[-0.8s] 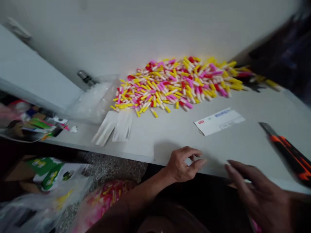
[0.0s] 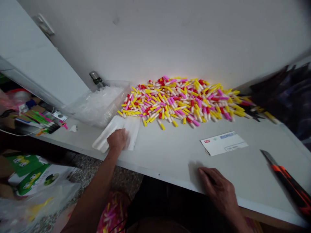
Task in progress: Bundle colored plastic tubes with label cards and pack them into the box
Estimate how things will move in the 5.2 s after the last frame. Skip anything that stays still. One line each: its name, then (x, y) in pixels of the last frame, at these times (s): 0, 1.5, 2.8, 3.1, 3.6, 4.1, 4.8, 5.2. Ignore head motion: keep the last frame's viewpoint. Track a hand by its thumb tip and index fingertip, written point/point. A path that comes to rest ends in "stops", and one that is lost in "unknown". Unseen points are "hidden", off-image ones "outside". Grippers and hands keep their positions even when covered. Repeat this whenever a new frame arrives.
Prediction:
white printed label card: (224, 143) (224, 143) (219, 143) (224, 146) (211, 155) (205, 153) (211, 151) (207, 152)
small clear plastic bag: (129, 133) (178, 148) (176, 150) (179, 146) (181, 144) (179, 145) stops
left hand: (123, 130)/(123, 134) (174, 150)/(175, 147) (179, 148)/(179, 150) (178, 147)/(178, 148) (178, 147)/(179, 149) stops
right hand: (201, 173)/(198, 170) (181, 153)/(185, 145) (231, 140)/(243, 138) (253, 150)/(249, 155) (240, 159)/(235, 161) (229, 155)/(226, 160) (229, 150)/(232, 157) (228, 150)/(229, 156)

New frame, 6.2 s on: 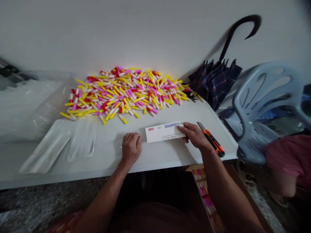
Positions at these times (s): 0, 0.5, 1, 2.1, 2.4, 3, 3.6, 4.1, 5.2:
right hand: (177, 127)/(180, 132) (177, 128)/(180, 133) (177, 128)/(180, 133) (174, 127)/(182, 130) (172, 122)/(174, 126) (170, 123)/(171, 126) (173, 126)/(174, 131) (173, 128)/(178, 131) (174, 129)/(175, 132)

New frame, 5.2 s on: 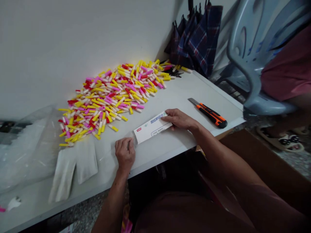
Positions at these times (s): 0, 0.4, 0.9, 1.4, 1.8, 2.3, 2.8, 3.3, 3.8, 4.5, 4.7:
white printed label card: (153, 127) (151, 128) (145, 129) (134, 139) (132, 143) (131, 145) (129, 146) stops
small clear plastic bag: (127, 138) (127, 139) (126, 139) (126, 143) (124, 147) (123, 150) (121, 152) stops
red and white plastic tube: hidden hidden hidden hidden (135, 111) (138, 110) (139, 132) (127, 146) hidden hidden hidden
left hand: (131, 140)/(132, 140) (132, 141)/(133, 140) (131, 140)/(132, 140) (131, 140)/(132, 140) (132, 145)/(134, 145) (128, 145)/(131, 146) (127, 146)/(130, 147) stops
right hand: (160, 119)/(163, 121) (158, 120)/(160, 122) (149, 119)/(156, 120) (138, 132)/(144, 133) (136, 136)/(142, 133) (136, 111)/(141, 110) (142, 130)/(149, 131) (134, 145)/(136, 147) (130, 150)/(128, 144) (134, 109)/(136, 107) (135, 112)/(136, 110)

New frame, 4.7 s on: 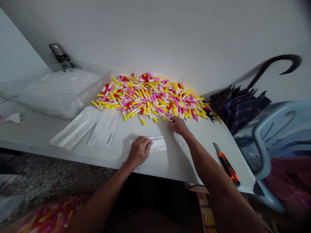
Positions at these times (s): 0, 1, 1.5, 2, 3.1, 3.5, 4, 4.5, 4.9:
white printed label card: (151, 144) (151, 144) (151, 143) (152, 144) (151, 145) (150, 142) (145, 147) stops
small clear plastic bag: (142, 145) (143, 144) (143, 144) (144, 144) (141, 148) (139, 147) (134, 149) stops
pink and white plastic tube: (171, 120) (155, 142) (153, 145) hidden hidden hidden hidden hidden hidden
yellow and white plastic tube: (142, 120) (142, 120) (142, 120) (142, 120) (142, 120) (142, 120) (142, 120) (164, 132) (149, 138)
left hand: (151, 142)/(152, 145) (151, 142)/(152, 145) (151, 142)/(152, 145) (151, 143)/(151, 146) (149, 145)/(148, 149) (147, 145)/(146, 148) (144, 147)/(144, 150) (143, 145)/(143, 148) (143, 145)/(144, 147)
right hand: (169, 121)/(169, 120) (163, 147)/(159, 146) (158, 149)/(156, 147) (156, 150)/(154, 140) (151, 156)/(147, 142) (148, 156)/(144, 139) (143, 124)/(145, 123) (165, 126)/(163, 125) (151, 139)/(153, 137)

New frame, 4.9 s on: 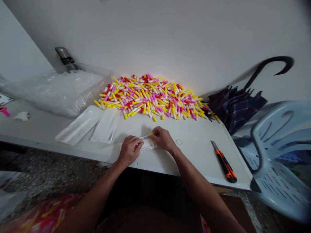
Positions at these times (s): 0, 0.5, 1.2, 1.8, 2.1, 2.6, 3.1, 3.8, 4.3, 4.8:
yellow and white plastic tube: (149, 135) (153, 143) hidden hidden hidden hidden hidden hidden hidden hidden
yellow and white plastic tube: (154, 117) (154, 117) (154, 117) (155, 118) (167, 126) (163, 133) (163, 135) (146, 143) hidden hidden
yellow and white plastic tube: (163, 116) (163, 116) (163, 116) (163, 116) (163, 116) (163, 116) (163, 116) (163, 116) (163, 116) (170, 118)
right hand: (150, 136)/(153, 134) (157, 145)/(153, 144) (149, 151)/(146, 142) (157, 121)/(158, 122) (170, 121)/(168, 121) (166, 138)/(167, 136) (166, 140)/(166, 142) (149, 146)/(147, 143) (149, 147)/(146, 138) (167, 120)/(167, 121)

